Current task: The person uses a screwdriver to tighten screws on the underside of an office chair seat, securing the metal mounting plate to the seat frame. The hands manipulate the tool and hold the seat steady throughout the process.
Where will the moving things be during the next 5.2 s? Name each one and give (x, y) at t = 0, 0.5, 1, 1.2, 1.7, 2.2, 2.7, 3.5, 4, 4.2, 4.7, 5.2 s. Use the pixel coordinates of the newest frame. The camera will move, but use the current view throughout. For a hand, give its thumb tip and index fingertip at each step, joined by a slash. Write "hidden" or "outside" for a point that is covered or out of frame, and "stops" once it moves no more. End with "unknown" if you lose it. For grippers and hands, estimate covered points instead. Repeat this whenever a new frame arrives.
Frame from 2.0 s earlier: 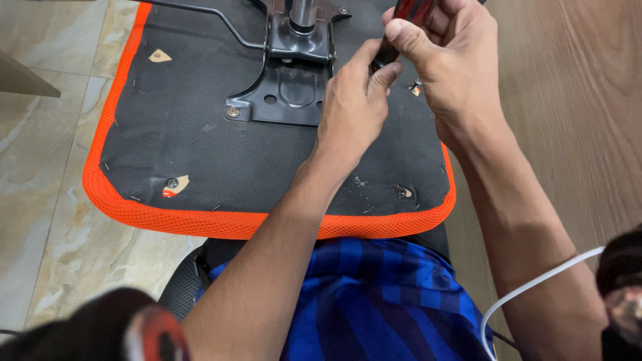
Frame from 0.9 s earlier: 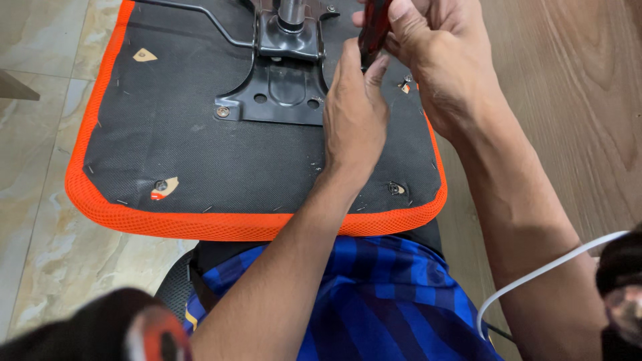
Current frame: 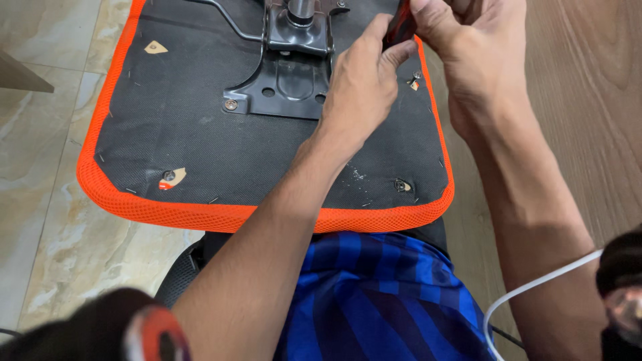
red and black screwdriver: (397, 34) (409, 39) (406, 30) (411, 30) (401, 18) (409, 12) (404, 46) (411, 59) (381, 73) (369, 73) (287, 58) (274, 47)
black office chair seat with orange trim: (278, 84) (278, 84) (278, 84) (278, 84) (278, 84) (278, 84) (278, 84) (278, 84) (275, 84) (268, 86) (266, 98) (240, 95)
left hand: (410, 41)/(403, 21) (428, 40)/(415, 19) (413, 44)/(415, 32) (428, 33)/outside (419, 20)/(404, 44) (422, 34)/(416, 43) (382, 83)/(380, 89) (354, 105)/(344, 89) (127, 104)/(110, 120) (126, 108)/(132, 126) (155, 134)/(158, 149) (157, 188)/(135, 138)
right hand: outside outside outside outside outside (411, 9)/outside (410, 21)/(424, 3) (443, 5)/(441, 14) (383, 11)/(388, 19) (363, 9)/(370, 15) outside/(276, 1) outside

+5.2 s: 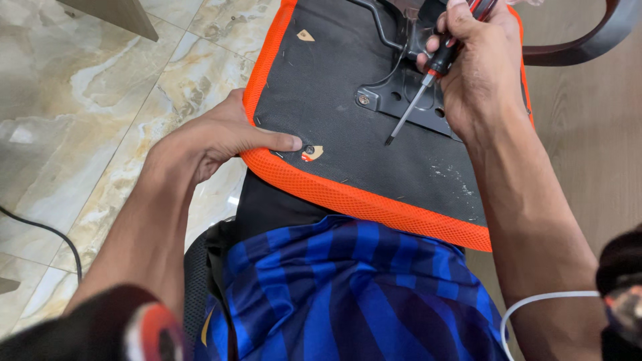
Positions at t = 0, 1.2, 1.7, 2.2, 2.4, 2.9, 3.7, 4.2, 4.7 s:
red and black screwdriver: (441, 60) (448, 31) (440, 29) (422, 42) (419, 45) (428, 31) (431, 28) (432, 27) (426, 29)
left hand: (297, 149)/(276, 100) (358, 75)/(367, 66) (361, 80)/(370, 73) (393, 86)/(394, 84) (396, 83)/(393, 82) (391, 85)/(386, 85) (388, 91)/(386, 91) stops
right hand: (458, 2)/(458, 11) outside outside outside/(446, 8) outside/(453, 1) (413, 12)/(430, 13) (406, 19)/(419, 22) (417, 24)/(429, 13) (421, 27)/outside

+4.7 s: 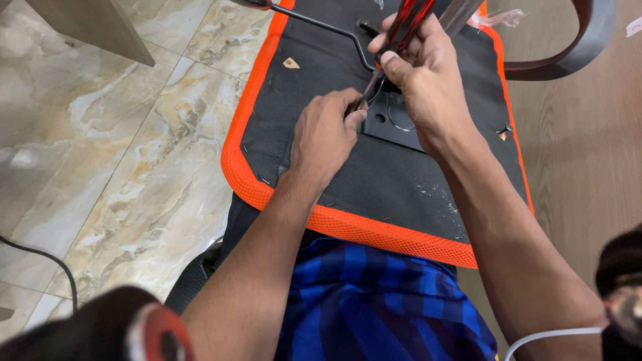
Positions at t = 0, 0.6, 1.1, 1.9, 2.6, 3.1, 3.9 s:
right hand: (381, 55)/(387, 22) (372, 60)/(373, 37) (374, 70)/(370, 25) (372, 50)/(383, 60) (376, 55)/(386, 32) (374, 55)/(385, 33) (394, 60)/(404, 21)

